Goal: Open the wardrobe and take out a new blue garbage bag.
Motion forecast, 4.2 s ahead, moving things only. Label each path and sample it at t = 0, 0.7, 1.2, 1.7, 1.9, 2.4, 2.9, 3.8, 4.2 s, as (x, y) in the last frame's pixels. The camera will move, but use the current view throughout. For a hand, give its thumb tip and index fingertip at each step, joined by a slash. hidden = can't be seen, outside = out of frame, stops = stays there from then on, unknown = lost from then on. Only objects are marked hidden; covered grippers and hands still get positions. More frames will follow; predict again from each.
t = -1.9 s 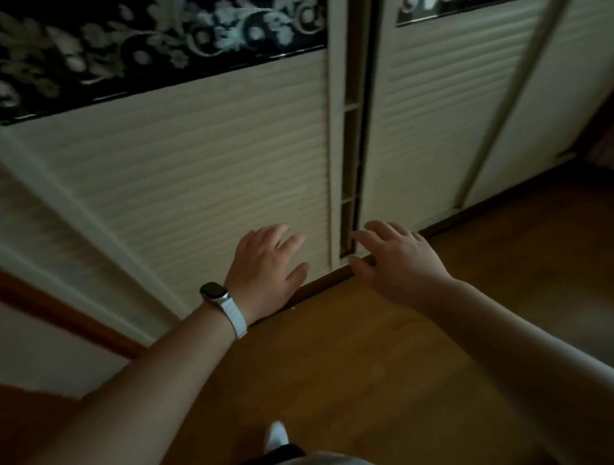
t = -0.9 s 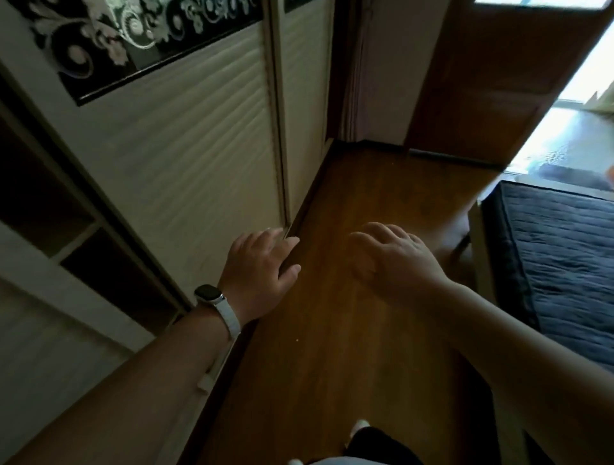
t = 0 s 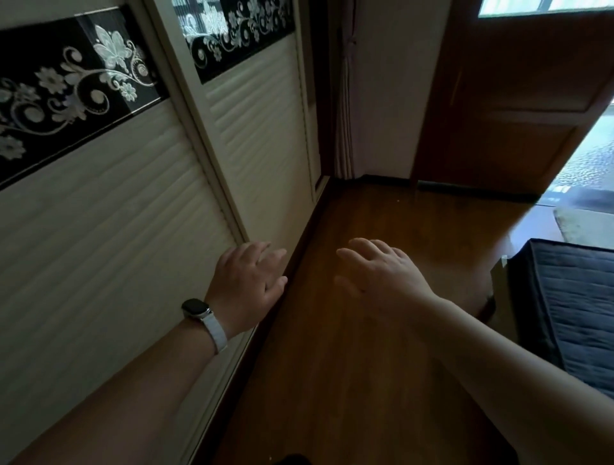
white sliding wardrobe door with black floral band: (249, 72) (249, 72) (249, 72) (249, 72) (249, 72) (226, 46) (233, 40) (275, 5) outside
left hand: (282, 279)/(278, 256) (277, 171)/(273, 161) (246, 117)/(238, 109) (209, 55)/(196, 41) (191, 39)/(174, 18) (185, 51)/(164, 17) (196, 46)/(176, 13) (244, 28)/outside (257, 23)/outside
right hand: (337, 276)/(337, 247) (312, 156)/(312, 144) (275, 106)/(272, 94) (243, 59)/(231, 48) (228, 42)/(215, 25) (198, 45)/(188, 16) (204, 43)/(196, 14) (246, 26)/outside (259, 19)/outside

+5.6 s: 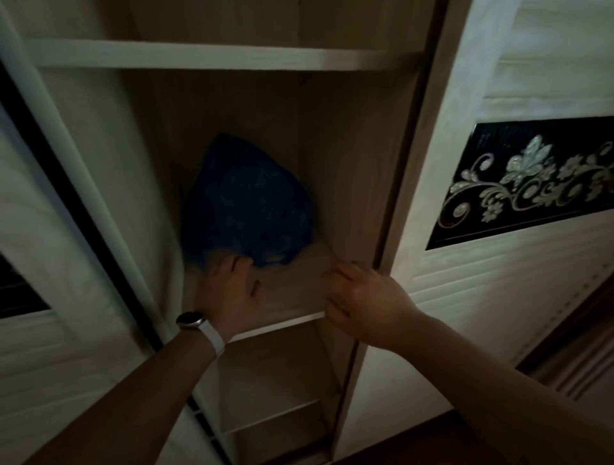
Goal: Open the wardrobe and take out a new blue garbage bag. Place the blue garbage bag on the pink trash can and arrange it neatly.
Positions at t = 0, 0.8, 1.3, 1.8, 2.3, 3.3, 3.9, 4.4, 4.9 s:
blue plastic garbage bag: (248, 203) (251, 198) (249, 200) (257, 236) (350, 378) hidden hidden hidden hidden
left hand: (255, 286)/(246, 275) (227, 286)/(221, 281) (238, 276)/(236, 279) (278, 290)/(276, 290) outside unknown
right hand: (326, 300)/(327, 292) (271, 273)/(275, 270) (282, 269)/(284, 276) (323, 298)/(323, 298) outside unknown

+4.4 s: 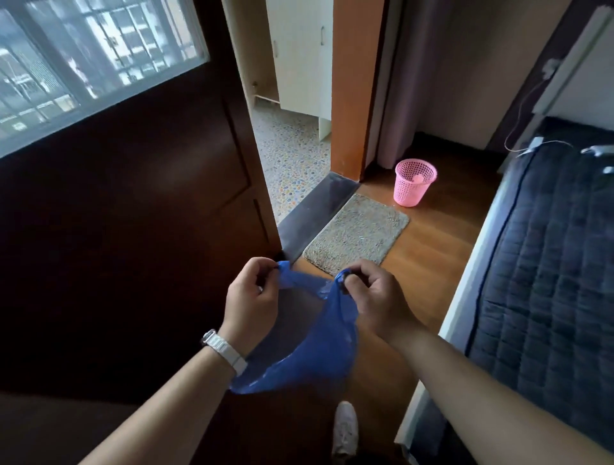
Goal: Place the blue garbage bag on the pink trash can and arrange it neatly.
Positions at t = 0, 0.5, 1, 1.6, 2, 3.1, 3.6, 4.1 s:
blue plastic garbage bag: (302, 331) (395, 188) (425, 125) (476, 85) (518, 72) (483, 40) (459, 47) (450, 83)
left hand: (275, 271)/(279, 270) (370, 164)/(378, 159) (413, 106)/(417, 101) (464, 74)/(471, 68) (504, 52)/(513, 48) (466, 35)/(467, 31) (445, 54)/(445, 51) (442, 86)/(441, 86)
right hand: (346, 278)/(339, 280) (427, 172)/(422, 174) (459, 113)/(454, 118) (510, 80)/(505, 82) (543, 59)/(540, 58) (501, 37)/(499, 34) (466, 46)/(465, 45) (454, 80)/(452, 81)

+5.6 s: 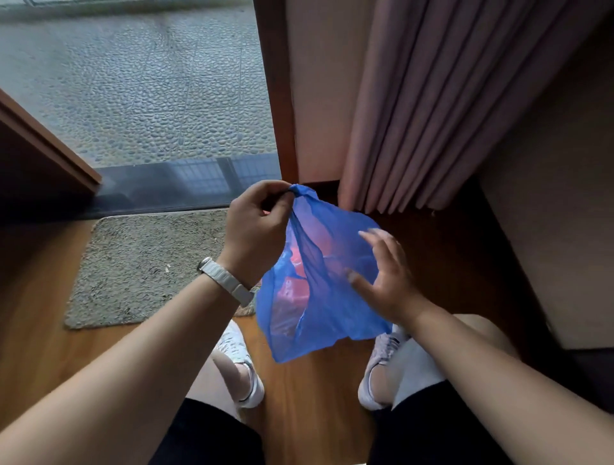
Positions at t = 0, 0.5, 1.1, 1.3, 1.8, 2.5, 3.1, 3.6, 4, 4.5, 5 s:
blue plastic garbage bag: (321, 278) (287, 253) (280, 259) (275, 263) (279, 255) (288, 251) (294, 253) (283, 248) (275, 253) (289, 252) (301, 262)
left hand: (289, 195)/(295, 189) (219, 233)/(223, 230) (229, 241)/(234, 237) (233, 244)/(237, 240) (255, 227)/(257, 223) (258, 225)/(261, 221) (237, 243)/(230, 227) (288, 283)/(286, 269) (275, 296)/(277, 287) (269, 280)/(267, 274) (248, 283)/(251, 287)
right hand: (347, 268)/(361, 234) (308, 261)/(317, 226) (290, 271)/(292, 251) (283, 274)/(286, 261) (295, 260)/(295, 252) (328, 231)/(332, 236) (378, 240)/(382, 240) (312, 252)/(299, 244) (303, 277)/(293, 274) (331, 278)/(333, 277) (360, 277)/(352, 279)

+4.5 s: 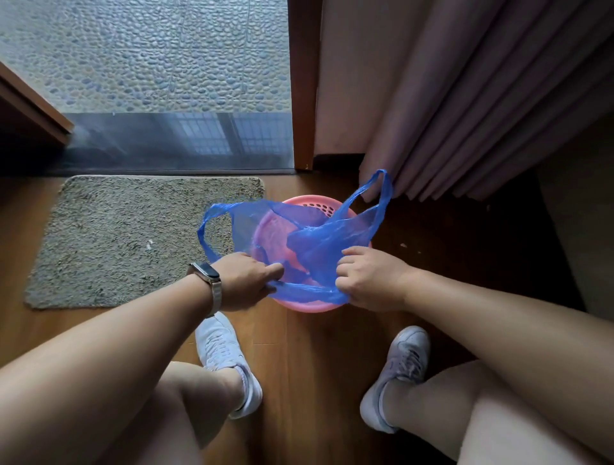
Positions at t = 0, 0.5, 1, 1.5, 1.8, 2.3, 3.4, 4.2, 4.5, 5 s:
blue plastic garbage bag: (302, 251) (315, 262) (308, 267) (306, 255) (306, 262) (308, 262) (313, 254) (314, 272) (316, 260) (317, 246)
pink perforated trash can: (310, 253) (310, 253) (310, 253) (310, 253) (310, 253) (311, 249) (313, 249) (314, 267) (316, 256) (321, 241)
left hand: (273, 286)/(270, 278) (244, 285)/(248, 290) (222, 305)/(247, 297) (244, 272)/(253, 257) (263, 246)/(256, 234) (271, 212)/(271, 215) (283, 193)/(278, 197) (294, 217)/(278, 222) (296, 209)/(279, 219) (313, 253)/(315, 238)
right hand: (356, 291)/(360, 291) (392, 289)/(379, 289) (396, 303)/(370, 303) (363, 266)/(363, 265) (355, 259)/(364, 247) (354, 258)/(354, 247) (358, 203)/(361, 214) (357, 240)/(363, 238) (356, 225)/(364, 228) (337, 251)/(330, 231)

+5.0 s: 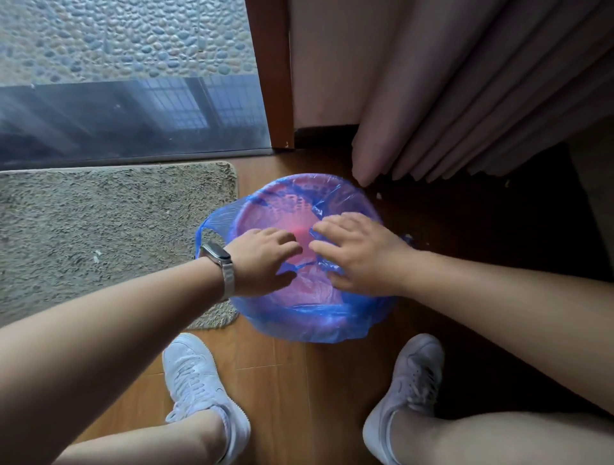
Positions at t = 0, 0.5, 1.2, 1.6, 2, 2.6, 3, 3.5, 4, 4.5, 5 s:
blue plastic garbage bag: (302, 261) (305, 259) (309, 260) (310, 263) (306, 254) (311, 258) (310, 244) (319, 227) (319, 224) (320, 217) (319, 217)
pink perforated trash can: (307, 249) (307, 249) (307, 249) (307, 249) (307, 249) (308, 249) (309, 240) (317, 220) (319, 220) (318, 213) (317, 215)
left hand: (297, 274)/(298, 249) (296, 298)/(281, 275) (301, 338)/(291, 321) (257, 341)/(280, 334) (236, 331)/(259, 301) (237, 291)/(234, 271) (251, 259)/(242, 240) (286, 272)/(278, 242) (318, 294)/(312, 288) (281, 280)/(284, 276) (274, 288)/(284, 271)
right hand: (329, 271)/(318, 242) (341, 270)/(333, 249) (364, 318)/(361, 300) (391, 332)/(386, 325) (390, 318)/(375, 284) (388, 263)/(394, 256) (373, 251)/(376, 243) (378, 238)/(393, 219) (345, 299)/(347, 286) (366, 280)/(363, 270) (382, 278)/(377, 270)

